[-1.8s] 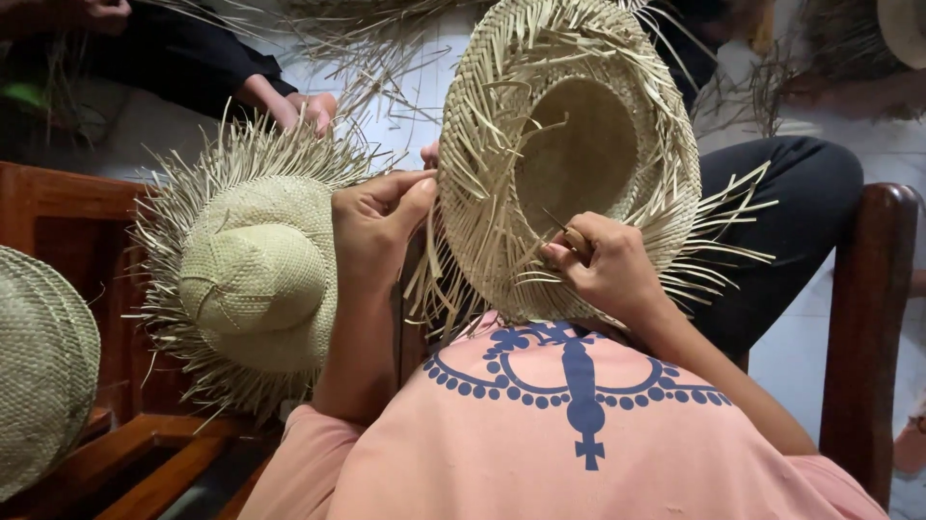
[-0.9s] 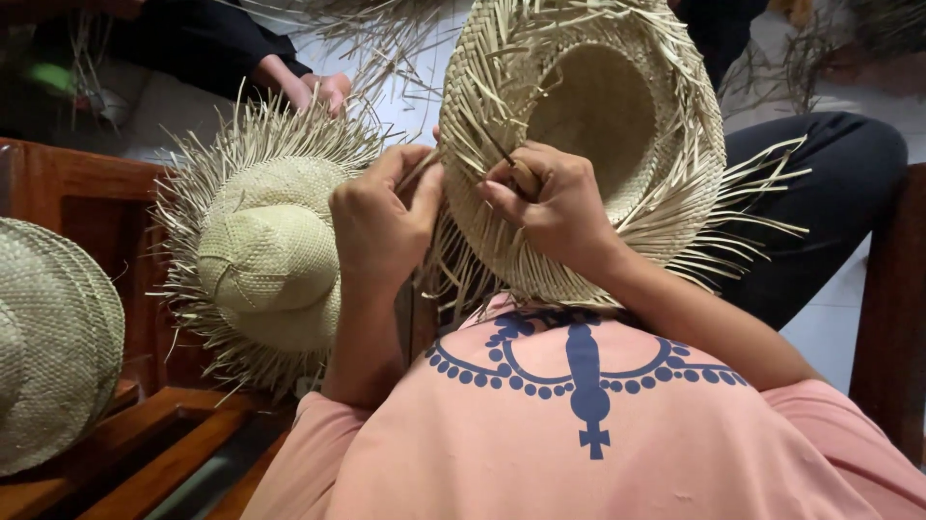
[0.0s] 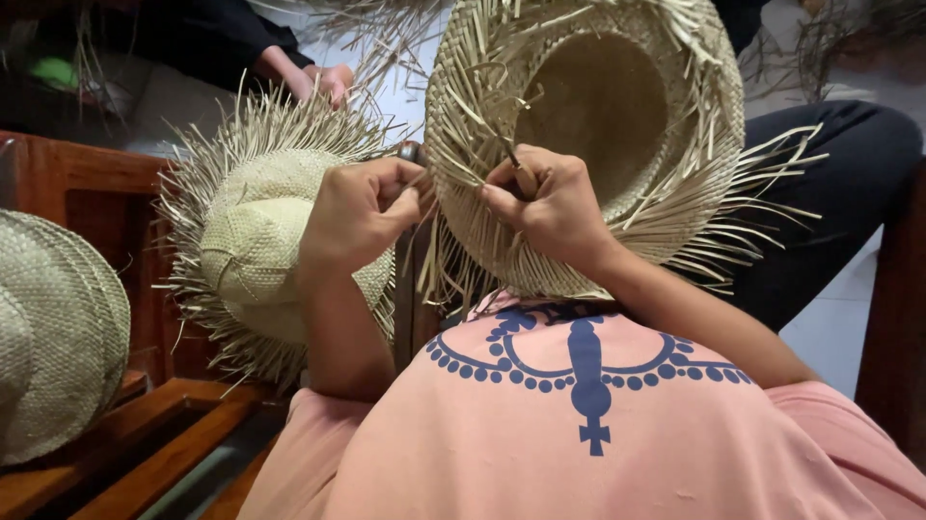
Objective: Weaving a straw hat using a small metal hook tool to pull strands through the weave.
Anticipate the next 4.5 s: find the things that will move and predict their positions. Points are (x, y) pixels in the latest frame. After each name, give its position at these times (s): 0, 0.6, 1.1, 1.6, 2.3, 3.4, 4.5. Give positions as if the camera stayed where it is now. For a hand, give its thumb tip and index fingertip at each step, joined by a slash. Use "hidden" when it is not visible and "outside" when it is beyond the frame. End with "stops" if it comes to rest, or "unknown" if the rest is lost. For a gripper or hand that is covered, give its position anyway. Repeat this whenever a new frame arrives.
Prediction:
metal hook tool with wooden handle: (519, 168) (526, 168) (520, 187) (505, 189) (506, 186) stops
left hand: (420, 199)/(432, 191) (437, 171)/(429, 141) (461, 177)/(466, 177) (455, 178)/(468, 179) (460, 179)/(476, 176) (461, 178)/(472, 172) (468, 179)/(476, 174)
right hand: (484, 192)/(488, 193) (486, 191)/(490, 192) (548, 215)/(518, 175) (543, 225)/(509, 201) (541, 217)/(511, 194) (543, 217)/(515, 198) (541, 212)/(508, 192)

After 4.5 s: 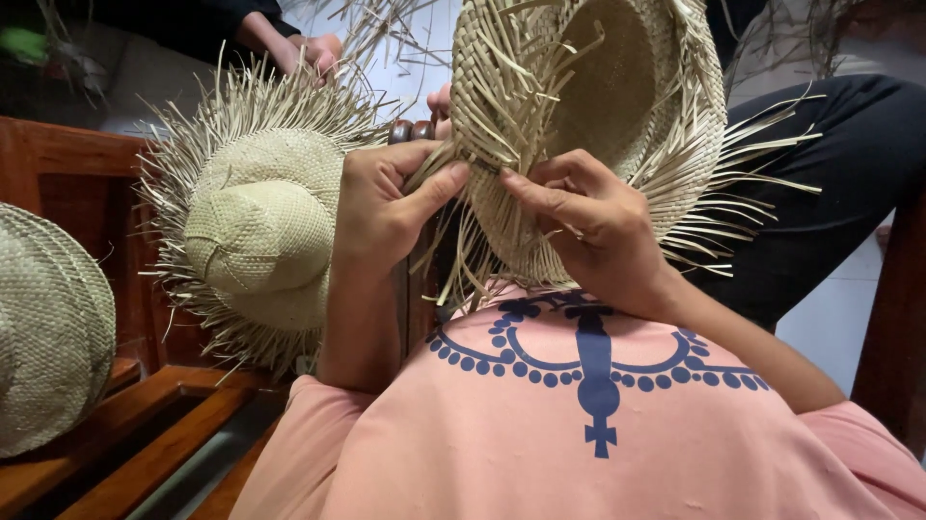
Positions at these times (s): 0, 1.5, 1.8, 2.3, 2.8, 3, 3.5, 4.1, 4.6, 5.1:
metal hook tool with wooden handle: (498, 173) (497, 172) (496, 171) (489, 164) (483, 156) (484, 155) (484, 167) (479, 169) stops
left hand: (463, 169)/(472, 164) (449, 150)/(470, 147) (448, 152)/(470, 152) (448, 152)/(469, 158) (456, 166)/(473, 168) (430, 161)/(441, 175) (438, 180)/(448, 173) (446, 158)/(437, 144) (446, 154)/(436, 146) (448, 156)/(441, 151)
right hand: (542, 206)/(507, 185) (539, 204)/(507, 180) (527, 202)/(508, 180) (541, 189)/(500, 173) (501, 183)/(498, 161) (501, 182)/(498, 161) (495, 195)/(496, 173) stops

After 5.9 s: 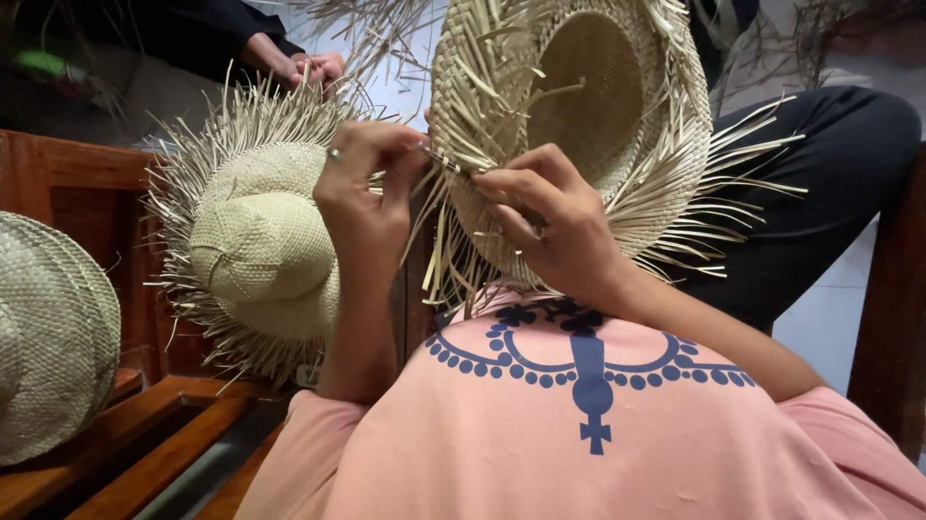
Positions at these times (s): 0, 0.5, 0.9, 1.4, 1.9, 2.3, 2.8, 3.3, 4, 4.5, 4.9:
metal hook tool with wooden handle: (469, 175) (472, 179) (482, 186) (496, 200) (515, 212) (512, 215) (514, 216) (518, 212) (520, 186) (525, 175) (543, 160)
left hand: (415, 140)/(422, 147) (447, 175)/(378, 119) (442, 168)/(376, 126) (437, 165)/(379, 129) (437, 160)/(379, 123) (433, 158)/(393, 139) (439, 151)/(435, 141) (448, 159)/(441, 152) (458, 177)/(449, 166) (439, 168)/(458, 158) (444, 161)/(455, 157)
right hand: (494, 200)/(481, 178) (497, 202)/(482, 183) (513, 219)/(471, 181) (539, 249)/(472, 192) (561, 252)/(501, 201) (561, 255)/(499, 207) (566, 255)/(502, 209) (545, 242)/(501, 194) (492, 192)/(499, 191) (499, 194)/(507, 196) (506, 176)/(515, 179)

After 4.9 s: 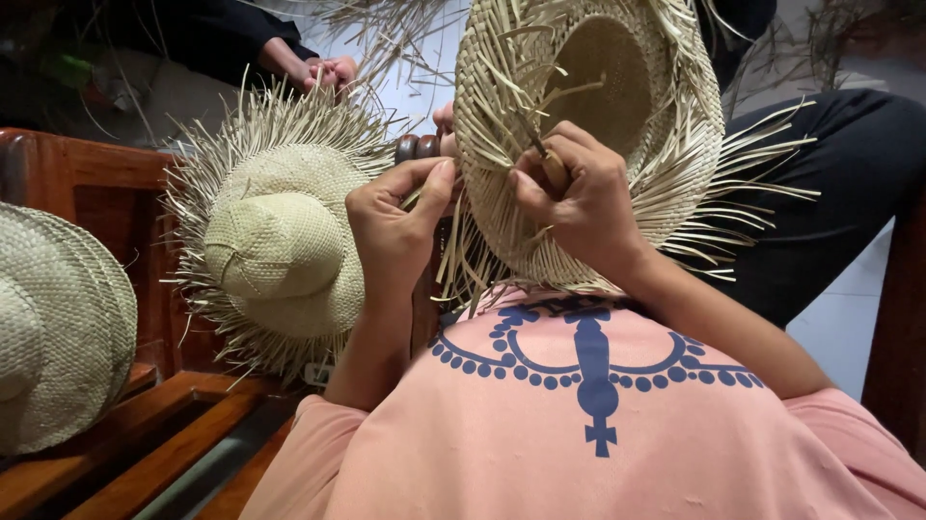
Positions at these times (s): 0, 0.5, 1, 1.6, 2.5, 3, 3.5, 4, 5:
metal hook tool with wooden handle: (548, 160) (534, 163) (514, 187) (511, 189) (500, 182) (491, 177) (491, 179) (493, 177) (478, 172)
right hand: (512, 176)/(520, 179) (546, 193)/(522, 148) (549, 213)/(523, 183) (539, 217)/(517, 188) (528, 207)/(508, 182) (524, 209)/(499, 178) (512, 207)/(506, 177) (503, 192)/(503, 171) (483, 189)/(494, 165)

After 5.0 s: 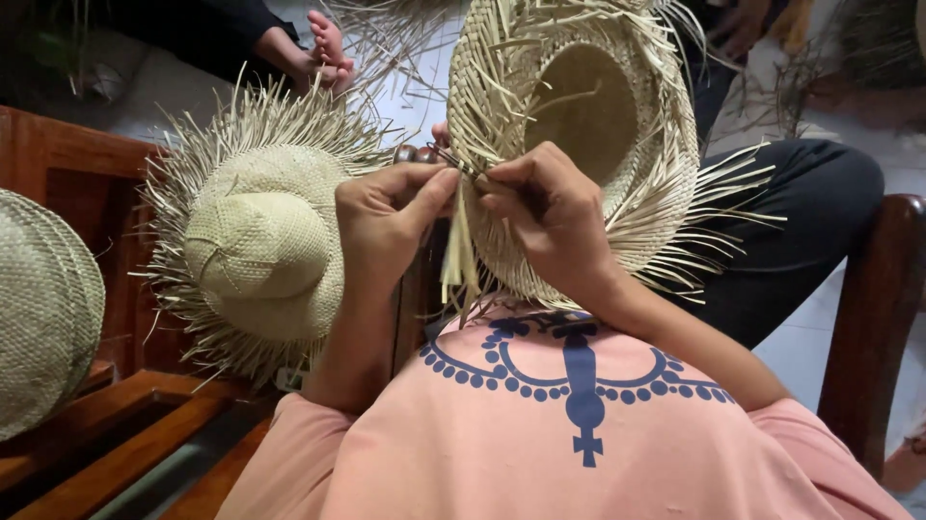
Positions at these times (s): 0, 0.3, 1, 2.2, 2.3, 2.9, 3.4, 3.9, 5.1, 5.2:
metal hook tool with wooden handle: (479, 179) (481, 180) (477, 180) (478, 180) (478, 181) (477, 185) (491, 194) (499, 196) (526, 221) (529, 222)
left hand: (451, 171)/(453, 168) (426, 165)/(441, 172) (434, 162)/(433, 153) (434, 160)/(430, 138) (426, 157)/(424, 146) (403, 149)/(405, 154) (461, 174)/(467, 179) (465, 171)/(477, 172) (455, 168)/(460, 157) (451, 171)/(455, 164)
right hand: (482, 195)/(494, 173) (487, 197)/(498, 180) (487, 201)/(496, 183) (486, 202)/(495, 183) (487, 200)/(494, 185) (487, 212)/(493, 187) (501, 214)/(494, 192) (528, 237)/(500, 197) (548, 254)/(527, 221) (544, 255)/(530, 223)

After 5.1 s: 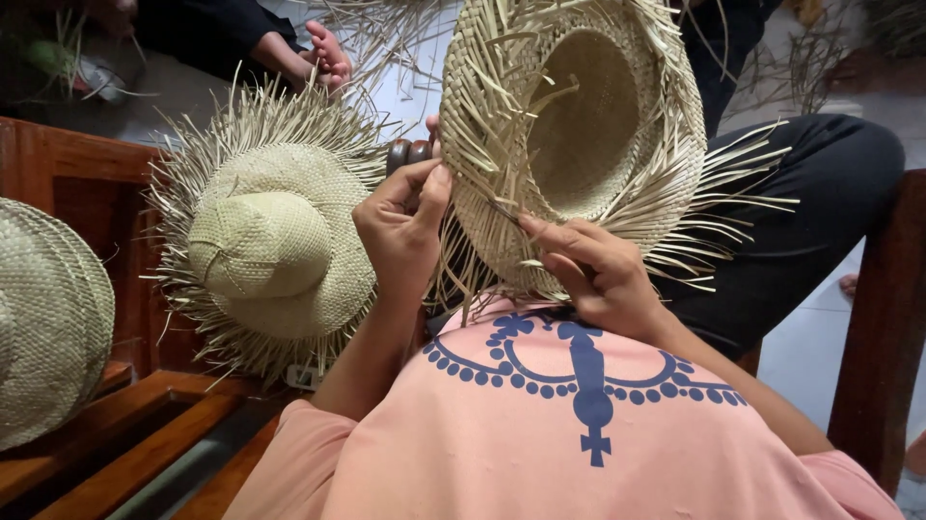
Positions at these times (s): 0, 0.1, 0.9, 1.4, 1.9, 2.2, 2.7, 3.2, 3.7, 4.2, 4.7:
metal hook tool with wooden handle: (518, 220) (522, 220) (576, 194) (523, 185) (522, 178) (510, 207) (512, 208) (506, 207) (508, 208) (505, 206) (496, 200)
left hand: (442, 168)/(448, 156) (440, 170)/(444, 163) (443, 180)/(452, 174) (458, 188)/(471, 187) (448, 188)/(461, 182) stops
right hand: (542, 252)/(519, 220) (539, 253)/(523, 221) (551, 228)/(543, 205) (486, 202)/(500, 209) (541, 202)/(515, 161) (543, 235)/(518, 205) (549, 229)/(522, 202) (535, 227)/(517, 204) (543, 229)/(518, 207) (533, 229)/(514, 203) (534, 227)/(508, 202)

